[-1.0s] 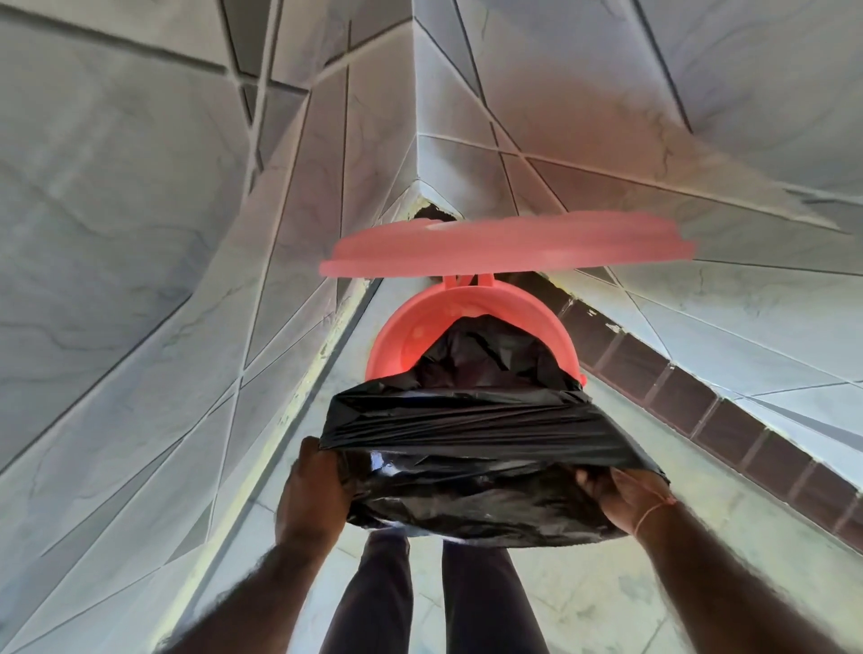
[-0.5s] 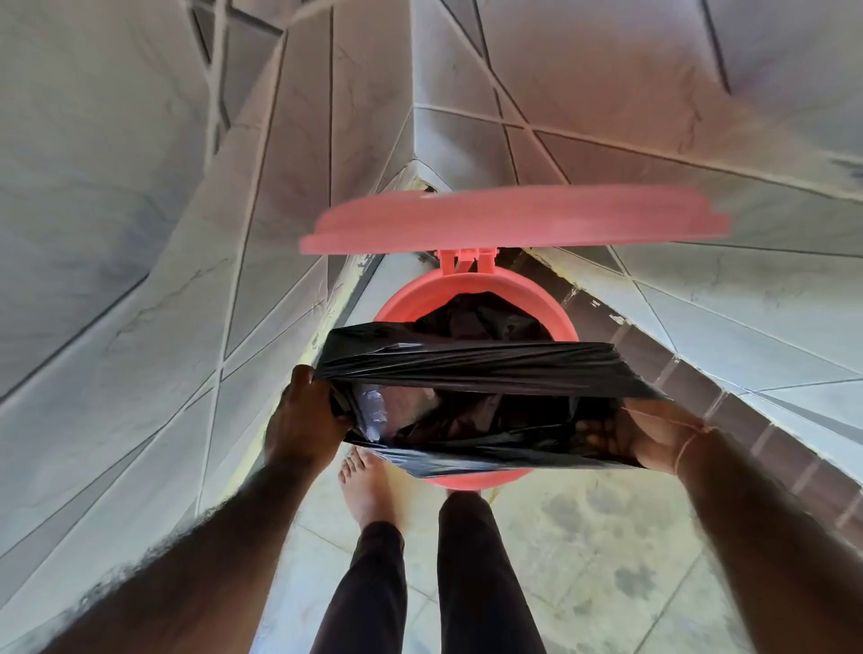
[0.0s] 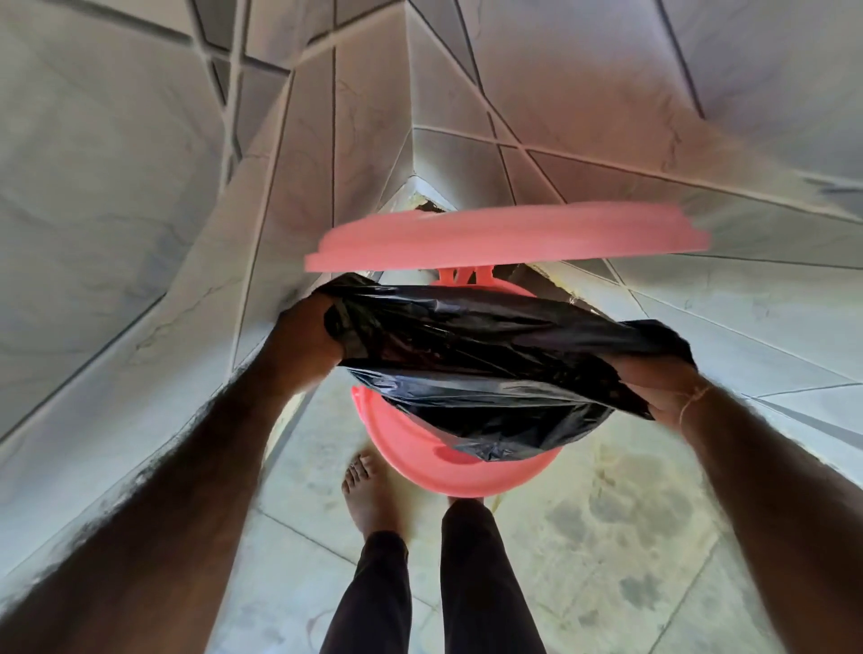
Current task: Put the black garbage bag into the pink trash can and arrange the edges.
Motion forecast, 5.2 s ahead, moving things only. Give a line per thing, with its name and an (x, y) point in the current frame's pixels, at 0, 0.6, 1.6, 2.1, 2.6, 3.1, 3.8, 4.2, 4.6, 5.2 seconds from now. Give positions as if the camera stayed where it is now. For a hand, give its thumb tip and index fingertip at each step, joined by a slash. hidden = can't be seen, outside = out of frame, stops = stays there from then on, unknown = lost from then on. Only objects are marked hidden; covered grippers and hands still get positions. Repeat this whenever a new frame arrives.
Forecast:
black garbage bag: (492, 361) (489, 431) (483, 394) (477, 376) (471, 381) stops
left hand: (338, 325)/(350, 285) (384, 485)/(348, 422) (387, 325)/(371, 341) (404, 288)/(373, 309) (404, 287)/(385, 312) (360, 339)/(376, 343) (418, 437)/(428, 420) (407, 356)/(403, 307) (417, 318)/(414, 287) (423, 277)/(412, 313)
right hand: (584, 351)/(579, 354) (608, 468)/(603, 459) (567, 337)/(569, 339) (549, 278)/(541, 288) (560, 295)/(556, 314) (584, 356)/(572, 360) (488, 411)/(494, 406) (550, 335)/(564, 305) (545, 282)/(544, 264) (558, 323)/(553, 334)

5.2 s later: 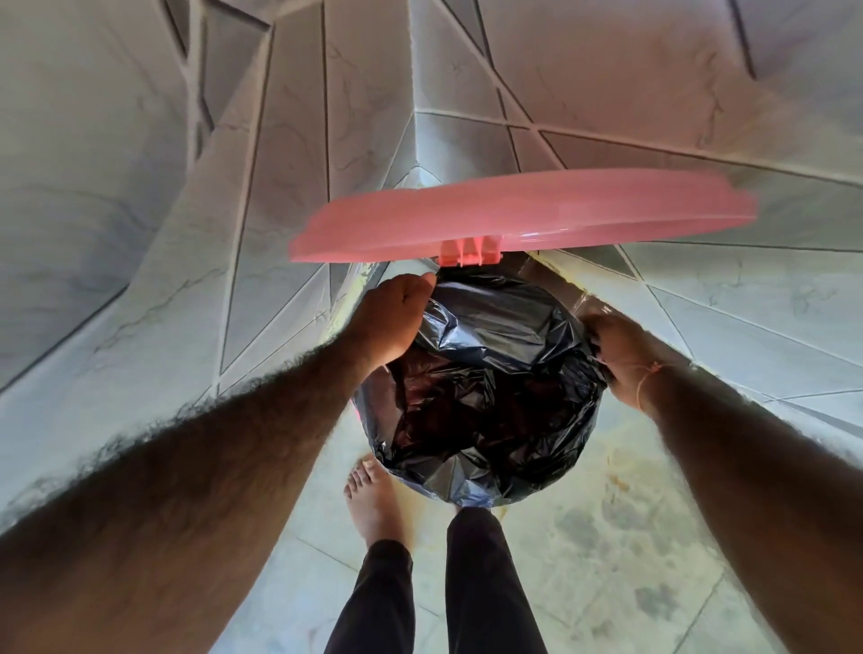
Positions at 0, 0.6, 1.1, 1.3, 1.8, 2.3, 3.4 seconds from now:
black garbage bag: (480, 384) (478, 385) (476, 387) (476, 377) (479, 380) (468, 387) (481, 478)
pink trash can lid: (522, 216) (522, 216) (522, 216) (522, 216) (522, 216) (522, 216) (487, 349)
left hand: (427, 272)/(415, 311) (347, 415)/(367, 422) (351, 412)/(352, 425) (454, 404)/(454, 394) (405, 373)/(418, 357) (367, 375)/(354, 363) (273, 319)/(320, 315)
right hand: (572, 321)/(567, 333) (616, 402)/(565, 402) (629, 399)/(603, 422) (506, 386)/(500, 370) (519, 377)/(506, 376) (555, 388)/(565, 374) (698, 308)/(676, 320)

